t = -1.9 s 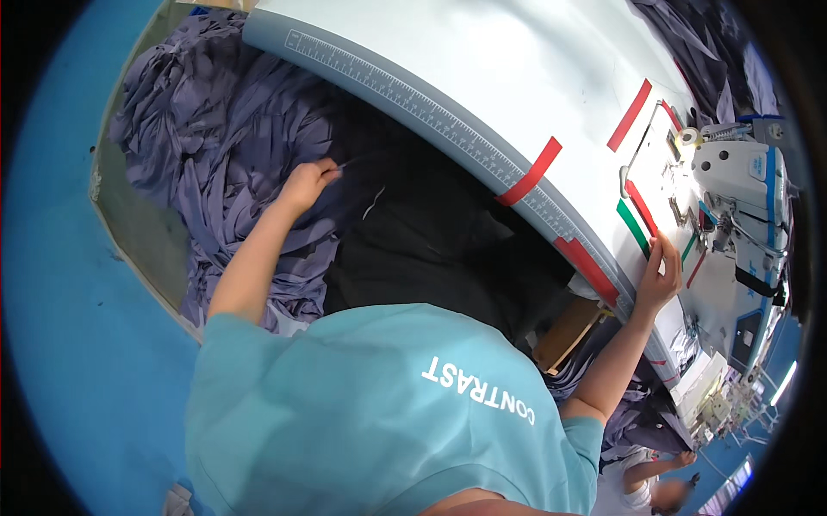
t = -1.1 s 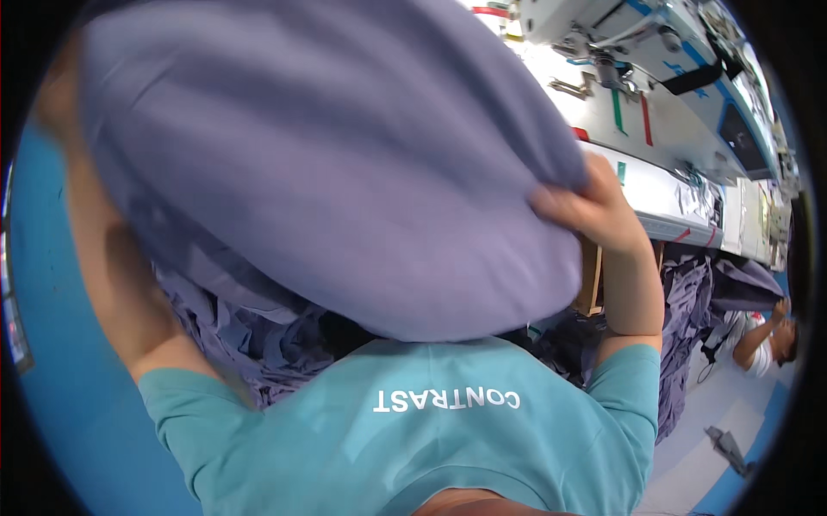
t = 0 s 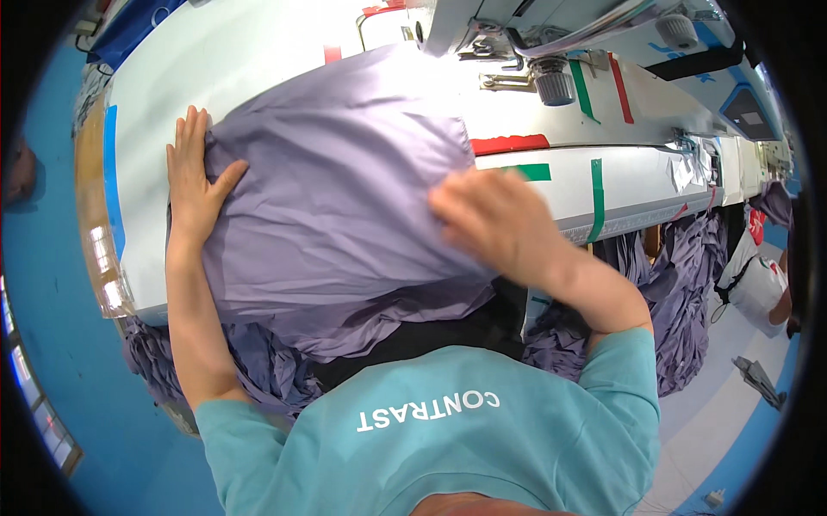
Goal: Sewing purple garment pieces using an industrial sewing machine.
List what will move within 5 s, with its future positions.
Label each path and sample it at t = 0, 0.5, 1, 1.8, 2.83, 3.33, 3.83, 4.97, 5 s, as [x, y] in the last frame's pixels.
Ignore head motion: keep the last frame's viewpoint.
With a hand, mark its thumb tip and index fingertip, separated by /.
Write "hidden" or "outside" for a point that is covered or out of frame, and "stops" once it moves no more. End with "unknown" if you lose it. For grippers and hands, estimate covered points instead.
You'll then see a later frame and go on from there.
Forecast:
purple fabric garment panel: [342, 200] [325, 201] [340, 200] [330, 176] [323, 143] [323, 218] [310, 199] [374, 249] [391, 250]
left hand: [246, 165]/[206, 111] [235, 148]/[206, 87] [313, 105]/[304, 21] [456, 270]/[450, 214] [429, 192]/[394, 204] [414, 195]/[462, 123] [440, 218]/[441, 131] [437, 146]/[444, 98] [437, 146]/[445, 98]
right hand: [448, 239]/[438, 207] [399, 210]/[375, 156] [456, 176]/[432, 149] [483, 144]/[481, 120] [480, 117]/[496, 114] [480, 115]/[494, 95] [484, 143]/[449, 114] [462, 357]/[461, 318] [487, 375]/[489, 336]

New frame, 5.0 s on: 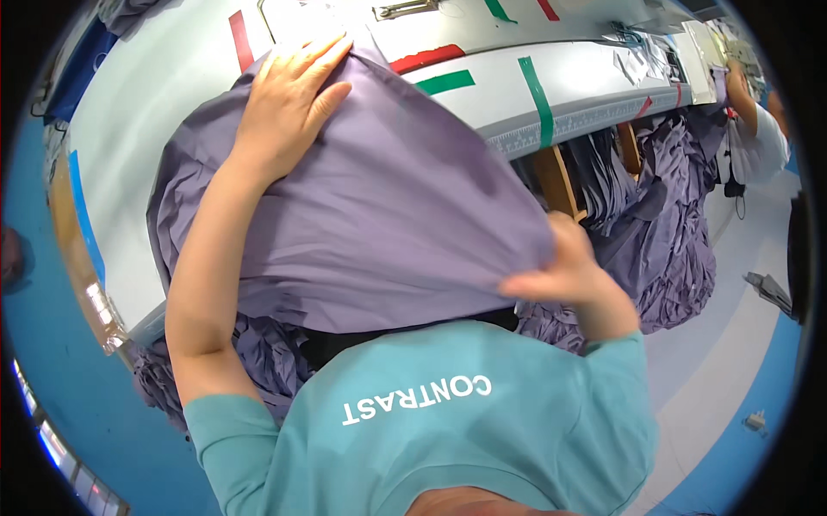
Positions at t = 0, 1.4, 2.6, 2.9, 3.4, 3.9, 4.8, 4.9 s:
purple fabric garment panel: [342, 206] [302, 205] [281, 172] [281, 172] [281, 172] [278, 164] [287, 189] [288, 188]
long purple zipper: hidden hidden [382, 233] [378, 216] [382, 259] [434, 166] [409, 166] [410, 165]
left hand: [349, 86]/[348, 42] [323, 124]/[318, 52] [154, 134]/[169, 94] [113, 144]/[123, 117] [345, 194]/[392, 236] [373, 118]/[376, 77] [361, 145]/[360, 78] [361, 146]/[360, 77]
right hand: [461, 309]/[453, 265] [586, 177]/[588, 175] [484, 277]/[470, 274] [504, 232]/[465, 224] [439, 209]/[428, 183] [433, 94]/[416, 73] [404, 93]/[380, 74] [404, 94]/[380, 75]

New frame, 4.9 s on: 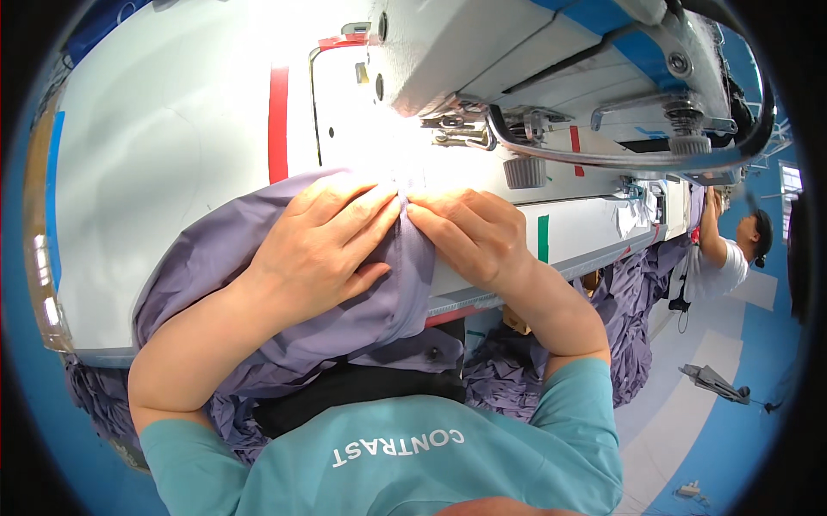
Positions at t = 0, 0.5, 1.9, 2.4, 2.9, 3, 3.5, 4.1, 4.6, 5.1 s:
purple fabric garment panel: [271, 258] [281, 288] [288, 254] [275, 262] [292, 265] [289, 269] [292, 263] [290, 256] [314, 244] [311, 234]
long purple zipper: [413, 297] [404, 293] [281, 335] [232, 277] [255, 322] [255, 322] [241, 338] [405, 348] [410, 300] [410, 283]
left hand: [372, 266]/[397, 201] [369, 256]/[399, 182] [308, 341]/[307, 313] [240, 303]/[224, 278] [395, 395]/[379, 394] [399, 400]/[382, 398] [240, 352]/[240, 340] [398, 400]/[400, 395] [340, 99]/[333, 86] [327, 60]/[339, 47]
right hand: [430, 229]/[418, 208] [435, 229]/[415, 203] [420, 347]/[426, 320] [379, 417]/[394, 408] [415, 395]/[414, 386] [415, 371]/[408, 365] [398, 379]/[395, 381] [411, 378]/[400, 376] [412, 359]/[408, 360] [411, 356]/[408, 357]

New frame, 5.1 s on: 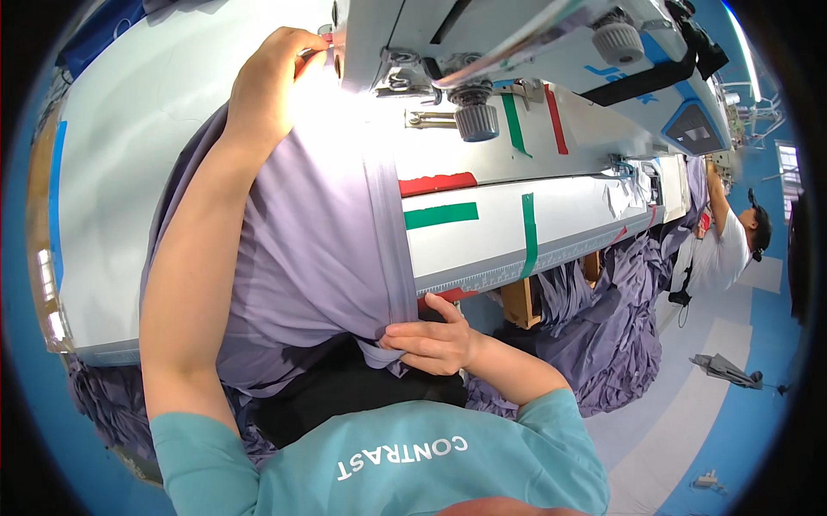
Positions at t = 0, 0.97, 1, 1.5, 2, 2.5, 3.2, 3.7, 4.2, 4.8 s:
purple fabric garment panel: [304, 232] [295, 195] [294, 193] [285, 178] [255, 210] [272, 242] [276, 268] [276, 259] [273, 255] [286, 275]
long purple zipper: [398, 271] [388, 219] [387, 218] [379, 174] [342, 222] [318, 241] stops
left hand: [307, 60]/[317, 48] [316, 0]/outside outside outside [325, 333]/[317, 283] [314, 352]/[311, 310] [381, 354]/[395, 338] [373, 327]/[386, 316] [397, 360]/[396, 336] [402, 369]/[399, 356]
right hand: [403, 348]/[401, 348] [395, 325]/[416, 336] [397, 324]/[415, 334] [394, 297]/[398, 295] [401, 341]/[392, 292] [379, 355]/[384, 341] [409, 380]/[418, 381] [413, 380]/[417, 381] [414, 376]/[418, 377] [419, 383]/[420, 378]

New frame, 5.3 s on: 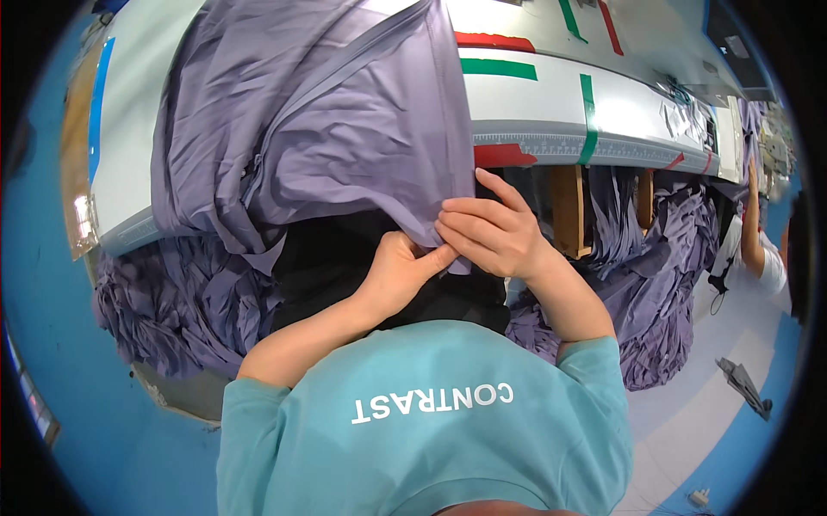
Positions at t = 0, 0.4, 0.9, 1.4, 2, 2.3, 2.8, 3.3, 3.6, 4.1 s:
purple fabric garment panel: [310, 129] [323, 117] [336, 94] [324, 104] [332, 67] [330, 54] [333, 12] [321, 24] [322, 11] [293, 6]
long purple zipper: [349, 67] [349, 67] [363, 42] [437, 100] [443, 91] [444, 83] [445, 61] [446, 42] [439, 14] [435, 24]
left hand: [455, 246]/[453, 248] [336, 92]/[321, 61] [319, 146]/[319, 123] [437, 256]/[452, 232] outside outside outside outside outside outside
right hand: [457, 234]/[445, 222] [450, 237]/[451, 235] [446, 238]/[449, 239] [454, 240]/[446, 235] [465, 233]/[471, 237] [468, 227]/[490, 238] [468, 186]/[472, 184] [467, 147]/[471, 142] [467, 111]/[459, 99] [456, 100]/[443, 88]

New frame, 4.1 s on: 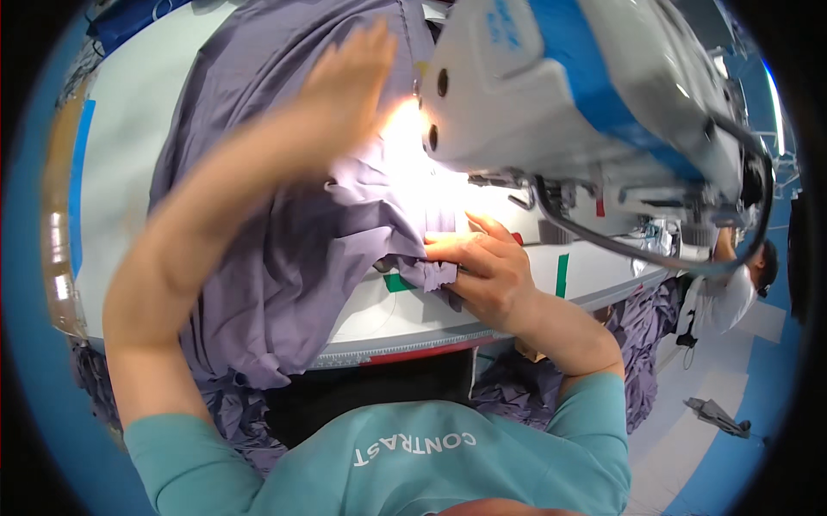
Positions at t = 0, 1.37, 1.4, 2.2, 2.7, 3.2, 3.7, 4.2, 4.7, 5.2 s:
purple fabric garment panel: [297, 200] [319, 195] [308, 193] [320, 166] [320, 166] [320, 166] [321, 173] [305, 161] [295, 139] [287, 140]
long purple zipper: [433, 193] [432, 209] [428, 210] [438, 203] [449, 201] [450, 204] [446, 215] [447, 203] [450, 208] [444, 197]
left hand: [410, 129]/[394, 51] [387, 244]/[410, 238] [386, 242]/[409, 236] [402, 222]/[414, 212] [420, 240]/[434, 229] [421, 260]/[442, 253] [422, 268]/[444, 259] [420, 269]/[442, 247] [410, 246]/[436, 226] [404, 227]/[432, 199]
right hand: [444, 287]/[434, 276] [421, 303]/[413, 290] [419, 303]/[412, 290] [430, 245]/[438, 217] [450, 242]/[459, 225] [465, 235]/[474, 230] [459, 296]/[456, 285] [460, 296]/[460, 289] [463, 285]/[463, 274] [468, 269]/[463, 251]

